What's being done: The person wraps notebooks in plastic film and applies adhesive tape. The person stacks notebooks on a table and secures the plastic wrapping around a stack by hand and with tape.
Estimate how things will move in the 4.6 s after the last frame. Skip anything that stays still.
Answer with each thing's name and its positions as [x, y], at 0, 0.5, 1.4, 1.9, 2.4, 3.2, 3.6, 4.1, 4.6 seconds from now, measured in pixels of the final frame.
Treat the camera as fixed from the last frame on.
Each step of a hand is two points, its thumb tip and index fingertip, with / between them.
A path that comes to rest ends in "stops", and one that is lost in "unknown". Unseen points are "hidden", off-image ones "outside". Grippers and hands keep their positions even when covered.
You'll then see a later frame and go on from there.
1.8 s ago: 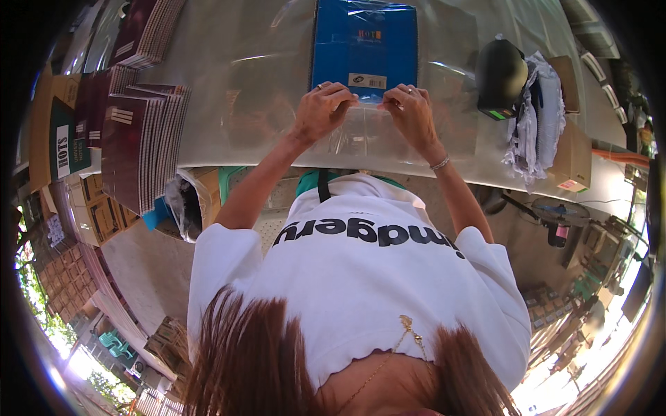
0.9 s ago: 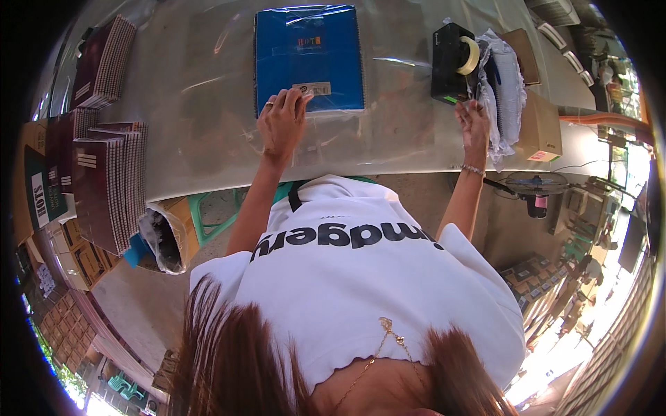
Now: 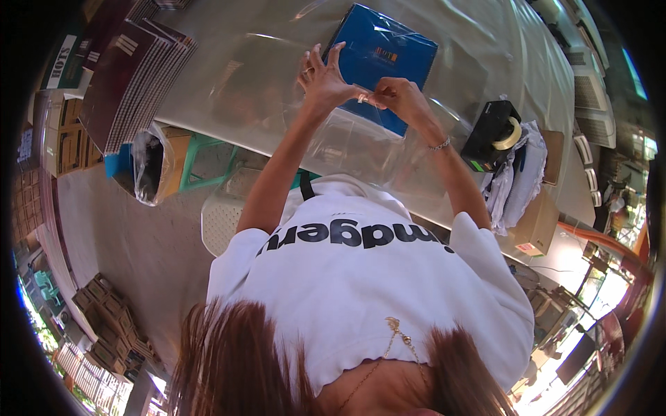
plastic-wrapped notebook stack: [380, 68] [376, 68] [384, 65] [151, 6] [82, 82] [102, 82] stops
left hand: [363, 93]/[342, 44] [348, 120]/[358, 93] [306, 99]/[353, 98] [89, 113]/[93, 77] [71, 159]/[64, 144] [67, 84]/[74, 77] [119, 11]/[126, 7] [139, 6]/outside [140, 7]/outside
right hand: [371, 97]/[377, 96] [381, 98]/[402, 101] [402, 9]/[402, 8] unknown

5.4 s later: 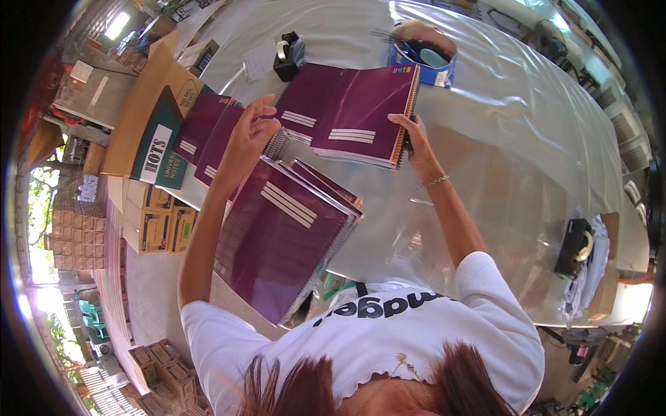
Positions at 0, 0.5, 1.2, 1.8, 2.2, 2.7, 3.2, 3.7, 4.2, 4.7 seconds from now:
stack of maroon and blue spiral notebooks: [366, 114] [516, 244] [501, 259] [504, 260] [513, 245] [507, 227] stops
left hand: [277, 123]/[274, 99] [445, 241]/[424, 207] [471, 279]/[468, 249] [474, 279]/[464, 246] [482, 262]/[471, 226] [495, 217]/[474, 203] [487, 214]/[466, 197] [412, 207]/[385, 197] [422, 216]/[418, 204] [409, 216]/[402, 212]
right hand: [392, 116]/[399, 114] [562, 261]/[551, 252] [513, 291]/[524, 267] [508, 282]/[507, 274] [522, 271]/[526, 253] [534, 238]/[522, 230] [526, 234]/[520, 230] [537, 272]/[547, 273] [534, 265]/[542, 265] [550, 276]/[551, 277]

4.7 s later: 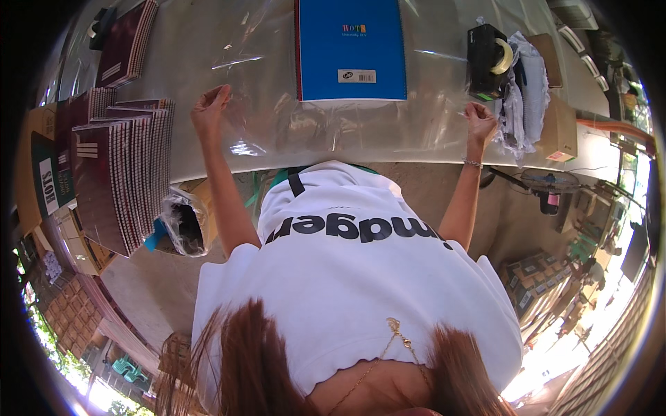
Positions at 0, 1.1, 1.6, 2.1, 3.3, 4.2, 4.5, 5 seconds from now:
clear plastic film sheet: [349, 81] [346, 67] [349, 57] [350, 44] [346, 48] [351, 58] [350, 56] [347, 52]
left hand: [227, 87]/[222, 87] [231, 60]/[230, 62] [246, 37]/[251, 32] [274, 24]/[274, 33] [320, 50]/[338, 35] [370, 79]/[364, 18] [368, 62]/[356, 5] [335, 48]/[328, 24]
right hand: [469, 103]/[471, 105] [440, 64]/[457, 67] [447, 41]/[443, 37] [432, 26]/[434, 28] [363, 13]/[358, 24] [367, 17]/[359, 28] [369, 44]/[359, 27] [413, 32]/[424, 16]

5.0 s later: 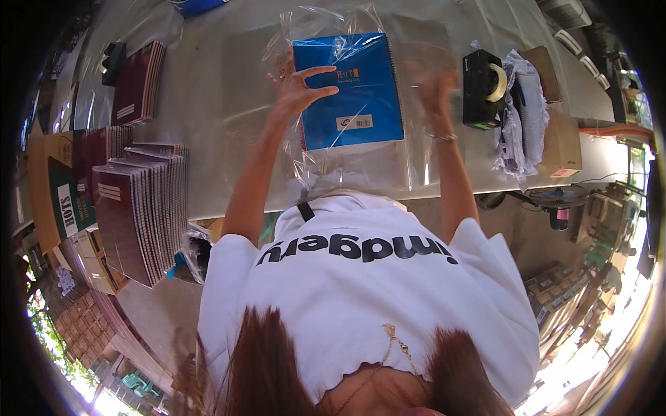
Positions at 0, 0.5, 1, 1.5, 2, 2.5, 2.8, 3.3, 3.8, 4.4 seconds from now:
piece of clear tape: hidden hidden [502, 142] [335, 74] [346, 59] hidden hidden hidden hidden hidden
left hand: [335, 93]/[327, 69] [339, 89]/[333, 67] [336, 91]/[331, 65] [340, 92]/[329, 64] [306, 55]/[289, 24] [313, 8]/[318, 1] [293, 10]/outside [321, 52]/[289, 31] [313, 49]/[316, 47] [313, 48]/[311, 48]
right hand: [408, 70]/[417, 53] [495, 112]/[493, 114] [490, 141]/[491, 143] [335, 77]/[341, 76] [355, 55]/[378, 56] [360, 5]/[357, 6] outside [365, 47]/[384, 21] [365, 45]/[367, 44] [358, 39]/[363, 46]

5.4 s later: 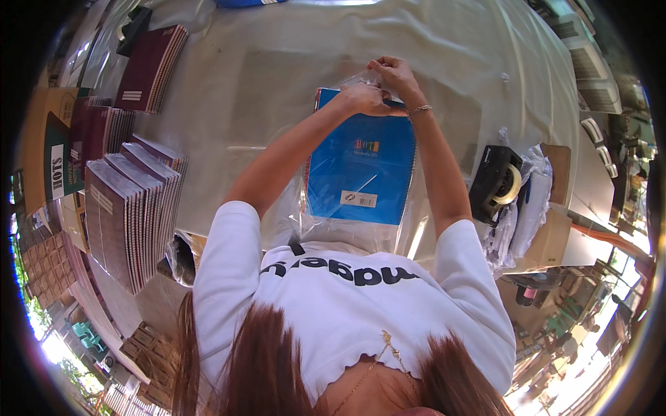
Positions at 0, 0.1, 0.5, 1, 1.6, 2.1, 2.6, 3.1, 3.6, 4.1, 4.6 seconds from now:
clear plastic film sheet: [361, 160] [360, 161] [360, 159] [360, 163] [363, 162] [357, 155] [360, 158] [372, 161] [376, 154] [360, 162] [360, 161]
piece of clear tape: hidden hidden hidden hidden hidden [493, 205] [477, 223] [392, 117] [383, 107] hidden hidden
left hand: [404, 117]/[390, 99] [402, 117]/[387, 100] [361, 98]/[351, 80] [365, 102]/[361, 96] [354, 111]/[365, 104] [348, 118]/[372, 101] [348, 122]/[372, 103] [360, 127]/[379, 109] [373, 98]/[373, 84] [285, 185]/[300, 178] [318, 222]/[318, 200]
right hand: [368, 66]/[370, 68] [371, 64]/[370, 68] [374, 77]/[371, 77] [389, 106]/[385, 98] [500, 209]/[502, 207] [493, 203]/[492, 202] [482, 223]/[479, 225] [393, 112]/[395, 118] [382, 108]/[395, 120] [371, 239]/[382, 218] [381, 238]/[390, 221]

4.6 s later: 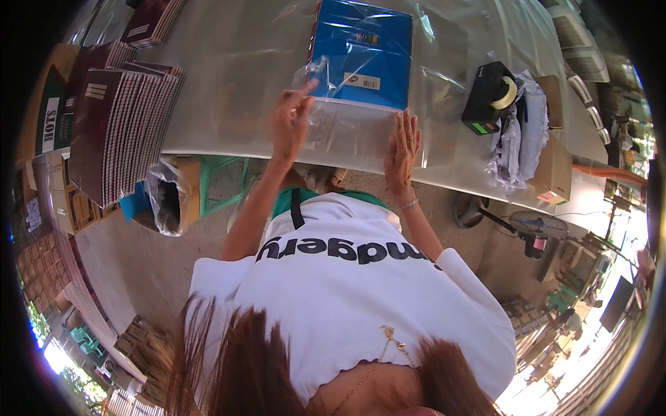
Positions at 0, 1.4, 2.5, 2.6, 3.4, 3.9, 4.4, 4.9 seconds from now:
stack of maroon and blue spiral notebooks: [361, 55] [361, 55] [357, 70] stops
clear plastic film sheet: [358, 73] [355, 74] [356, 87] [356, 87] [353, 86] [351, 85] [351, 82] [355, 69]
left hand: [318, 116]/[319, 90] [232, 109]/[216, 112] [316, 118]/[335, 79] [325, 117]/[335, 77] [318, 126]/[346, 116] [319, 143]/[343, 122] [334, 132]/[337, 116] [342, 110]/[347, 98]
right hand: [386, 139]/[394, 115] [449, 156]/[461, 156] [377, 129]/[378, 91] [373, 127]/[378, 90] [380, 138]/[366, 123] [357, 156]/[350, 141] [357, 138]/[354, 134] [362, 110]/[365, 102]

